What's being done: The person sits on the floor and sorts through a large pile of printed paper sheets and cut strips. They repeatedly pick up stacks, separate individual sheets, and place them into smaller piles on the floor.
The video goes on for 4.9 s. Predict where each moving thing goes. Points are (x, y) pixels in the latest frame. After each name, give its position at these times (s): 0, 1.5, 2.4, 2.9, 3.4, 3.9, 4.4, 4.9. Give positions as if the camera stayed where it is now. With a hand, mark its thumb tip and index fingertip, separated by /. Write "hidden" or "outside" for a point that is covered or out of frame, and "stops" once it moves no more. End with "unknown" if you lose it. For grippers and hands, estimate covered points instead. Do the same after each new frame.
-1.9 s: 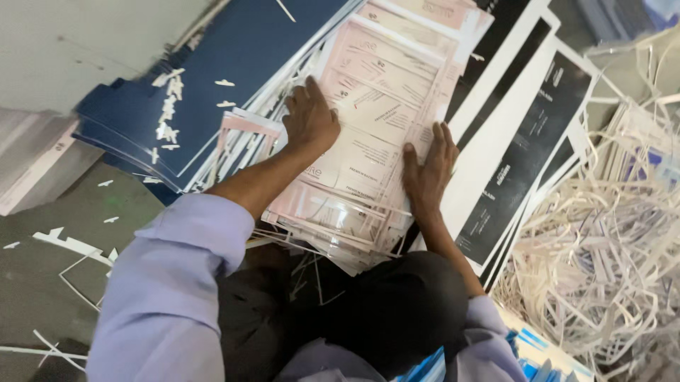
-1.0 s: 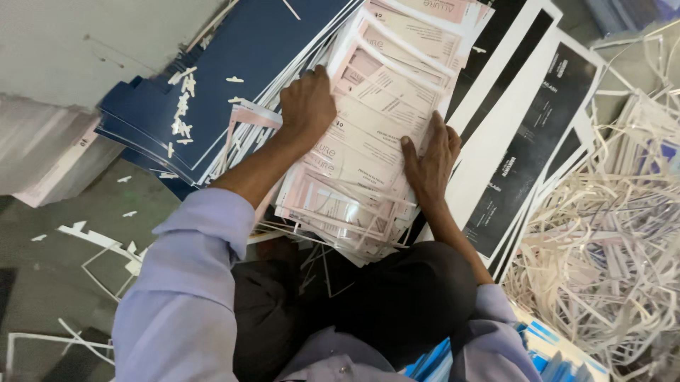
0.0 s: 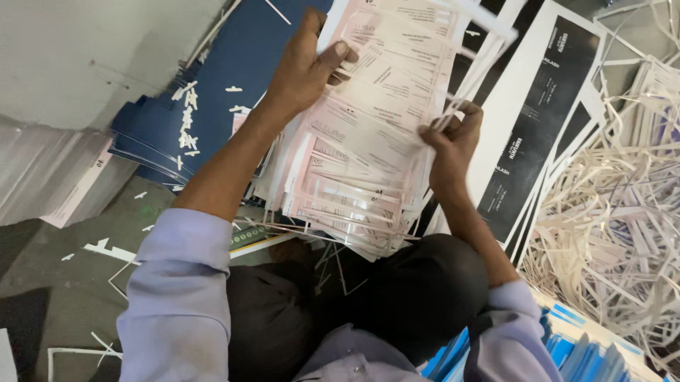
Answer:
pink and white paper trim frame: (436, 53) (513, 183) hidden hidden hidden hidden hidden hidden
pink and white paper trim frame: hidden hidden hidden (379, 92) (379, 92) (379, 92) (379, 92) (388, 77)
bunch of pink printed cards: hidden (331, 151) (311, 162) (306, 78) (345, 135) (350, 108) (347, 105) (359, 103)
left hand: (347, 42)/(336, 30) (357, 112)/(361, 89) (335, 151)/(327, 102) (296, 76)/(299, 43) (339, 155)/(368, 97) (344, 118)/(347, 99) (341, 124)/(353, 73) (357, 115)/(364, 83)
right hand: (419, 129)/(435, 109) (654, 219)/(671, 221) unknown

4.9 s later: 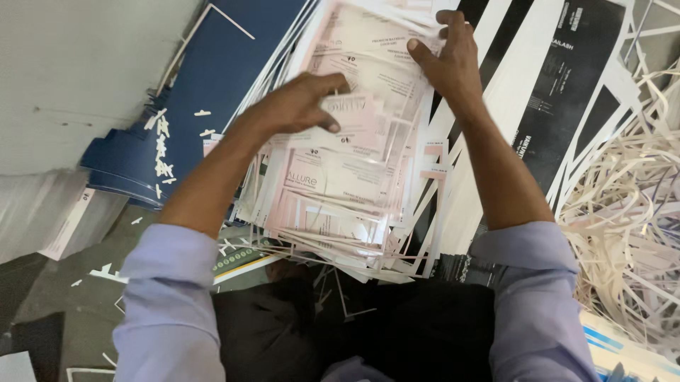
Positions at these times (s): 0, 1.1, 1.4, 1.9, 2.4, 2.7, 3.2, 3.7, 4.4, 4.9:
pink and white paper trim frame: (361, 90) (339, 68) (344, 70) (347, 71) (332, 103) (329, 142) (303, 178) (217, 328) (231, 339) (313, 281)
bunch of pink printed cards: (342, 117) (327, 110) (330, 115) (314, 121) (243, 81) (210, 58) (196, 74) (223, 136) (364, 217) (365, 246)
left hand: (340, 129)/(346, 95) (315, 117)/(320, 89) (324, 119)/(329, 92) (343, 124)/(341, 120) (264, 62)/(265, 58) (142, 1)/outside (190, 56)/(167, 28) (249, 104)/(248, 80) (363, 203)/(373, 196) (371, 222)/(378, 217)
right hand: (414, 45)/(440, 16) (359, 90)/(366, 65) (385, 35)/(380, 40) (381, 39)/(377, 51) (383, 49)/(378, 59) (373, 78)/(363, 92) (385, 63)/(386, 66) (468, 90)/(428, 106) (446, 241)/(421, 239) (493, 271)/(472, 249)

